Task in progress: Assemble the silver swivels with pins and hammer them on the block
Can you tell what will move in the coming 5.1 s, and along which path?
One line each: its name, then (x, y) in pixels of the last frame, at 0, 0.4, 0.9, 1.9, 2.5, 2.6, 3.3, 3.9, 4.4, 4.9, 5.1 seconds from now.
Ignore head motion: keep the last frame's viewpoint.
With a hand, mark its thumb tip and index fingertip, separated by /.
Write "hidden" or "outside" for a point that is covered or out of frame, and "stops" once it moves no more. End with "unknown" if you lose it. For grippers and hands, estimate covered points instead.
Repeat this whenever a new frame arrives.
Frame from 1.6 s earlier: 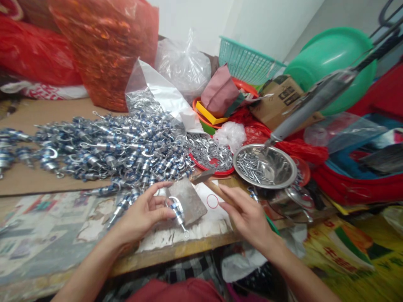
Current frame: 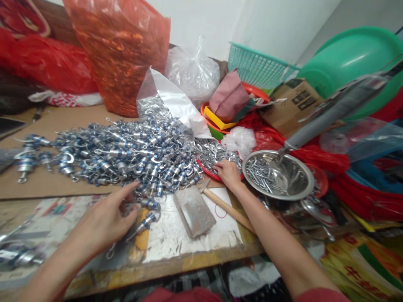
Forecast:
silver swivel hook with blue bands: hidden hidden (186, 211) (191, 223) (189, 232) (186, 225) (186, 228) (187, 225) (183, 222) (186, 226) (185, 227)
right hand: (215, 167)/(212, 167) (224, 163)/(223, 158) (194, 211)/(196, 201) (205, 241)/(192, 234) (198, 240)/(186, 233) (196, 235)/(187, 229) (226, 168)/(221, 163) (196, 209)/(186, 214) (191, 238)/(182, 233) (216, 203)/(215, 192) (197, 214)/(201, 192)

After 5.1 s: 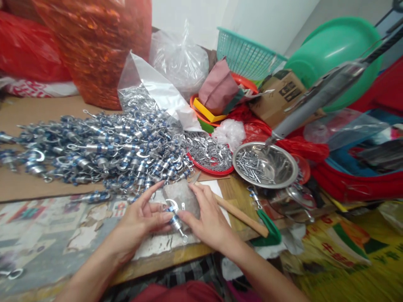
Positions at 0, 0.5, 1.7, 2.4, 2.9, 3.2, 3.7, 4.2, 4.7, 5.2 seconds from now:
wooden-handled hammer: (228, 206) (228, 206) (228, 206) (221, 196) (225, 200) stops
silver swivel hook with blue bands: (176, 221) (175, 220) (176, 220) (176, 219) (182, 218) (181, 217) (179, 213) (181, 217) (176, 218) (176, 224)
left hand: (177, 214)/(165, 183) (177, 215)/(166, 183) (176, 215)/(166, 184) (174, 214)/(174, 200) (176, 217)/(181, 219) (177, 218)/(182, 212) (177, 217)/(184, 208) (177, 211)/(179, 216) (179, 220)/(174, 199) (176, 212)/(170, 188)
right hand: (187, 207)/(191, 185) (185, 213)/(177, 216) (222, 210)/(215, 193) (211, 195)/(207, 182) (214, 162)/(209, 161) (207, 173)/(202, 171) (185, 210)/(179, 211) (194, 232)/(178, 228) (186, 231)/(178, 226) (217, 163)/(211, 154)

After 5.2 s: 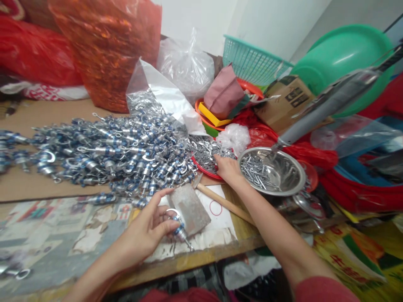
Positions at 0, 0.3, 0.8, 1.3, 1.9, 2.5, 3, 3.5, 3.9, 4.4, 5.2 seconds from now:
wooden-handled hammer: (227, 205) (227, 205) (227, 205) (227, 205) (225, 206) (237, 238) (227, 202) stops
silver swivel hook with blue bands: (179, 230) (178, 227) (178, 231) (176, 230) (177, 230) (180, 232) (185, 222) (183, 222) (183, 221) (184, 225) (180, 226)
left hand: (180, 218)/(174, 192) (177, 219)/(170, 189) (179, 219)/(171, 190) (178, 218)/(172, 190) (179, 218)/(171, 190) (180, 219)/(168, 187) (180, 221)/(182, 222) (179, 223)/(185, 214) (180, 222)/(186, 212) (181, 222)/(184, 228) (182, 219)/(177, 192)
right hand: (220, 167)/(214, 157) (209, 175)/(204, 173) (190, 219)/(181, 222) (181, 217)/(173, 217) (216, 199)/(217, 199) (225, 233)/(205, 213) (215, 168)/(209, 164) (213, 166)/(209, 165) (189, 220)/(179, 225) (198, 241)/(185, 235) (214, 165)/(210, 156)

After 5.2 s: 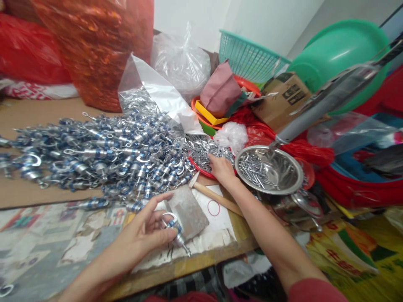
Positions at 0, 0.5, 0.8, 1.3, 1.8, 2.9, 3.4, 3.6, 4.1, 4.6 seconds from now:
wooden-handled hammer: (223, 201) (223, 201) (223, 201) (223, 201) (230, 204) (216, 200) (238, 212) stops
silver swivel hook with blue bands: (176, 234) (177, 230) (178, 230) (177, 231) (177, 231) hidden outside stops
silver swivel hook with blue bands: (95, 204) (95, 204) (95, 204) (95, 204) (95, 204) (95, 204) (95, 204) (170, 212) (178, 216) (182, 218)
right hand: (212, 165)/(208, 156) (219, 167)/(213, 166) (187, 211)/(180, 212) (177, 217)/(167, 214) (220, 204)/(218, 195) (218, 187)/(213, 181) (210, 161)/(207, 164) (211, 160)/(207, 165) (187, 208)/(180, 211) (184, 221)/(184, 208)

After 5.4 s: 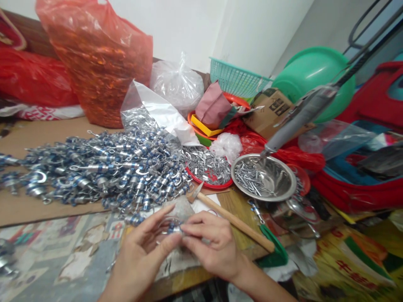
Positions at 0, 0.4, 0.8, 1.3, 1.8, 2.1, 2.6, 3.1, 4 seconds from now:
wooden-handled hammer: (233, 220) (233, 220) (233, 220) (233, 220) (223, 215) (228, 214) (230, 248) (220, 209) (219, 208)
silver swivel hook with blue bands: (174, 229) (174, 236) (174, 244) (175, 242) (176, 241) (175, 241) (174, 240) (174, 240) (182, 237)
left hand: (179, 230)/(173, 208) (174, 229)/(164, 199) (174, 238)/(169, 202) (172, 241)/(166, 198) (171, 241)/(166, 198) (172, 242)/(166, 198) (173, 242)/(166, 197) (173, 239)/(170, 204) (170, 237)/(175, 231)
right hand: (183, 240)/(174, 236) (211, 174)/(208, 172) (209, 178)/(206, 176) (178, 232)/(173, 236) (208, 205)/(206, 199) (219, 215)/(215, 203) (224, 245)/(204, 229) (212, 211)/(205, 196) (217, 173)/(212, 173)

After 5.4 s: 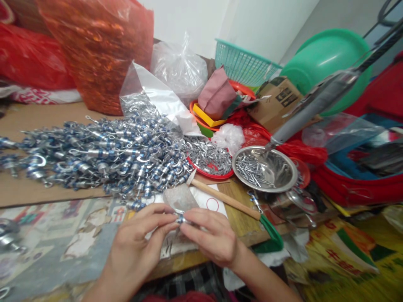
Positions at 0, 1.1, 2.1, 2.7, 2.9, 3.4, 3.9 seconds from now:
wooden-handled hammer: (224, 198) (224, 198) (224, 198) (231, 206) (233, 231) (220, 209) (226, 220)
silver swivel hook with blue bands: (180, 219) (174, 227) stops
left hand: (172, 222)/(181, 223) (175, 220)/(167, 185) stops
right hand: (191, 233)/(180, 232) (211, 168)/(210, 163) (197, 224)/(179, 213) (231, 216)/(220, 200) (230, 232)/(209, 218) (218, 210)/(213, 193) (192, 210)/(192, 195)

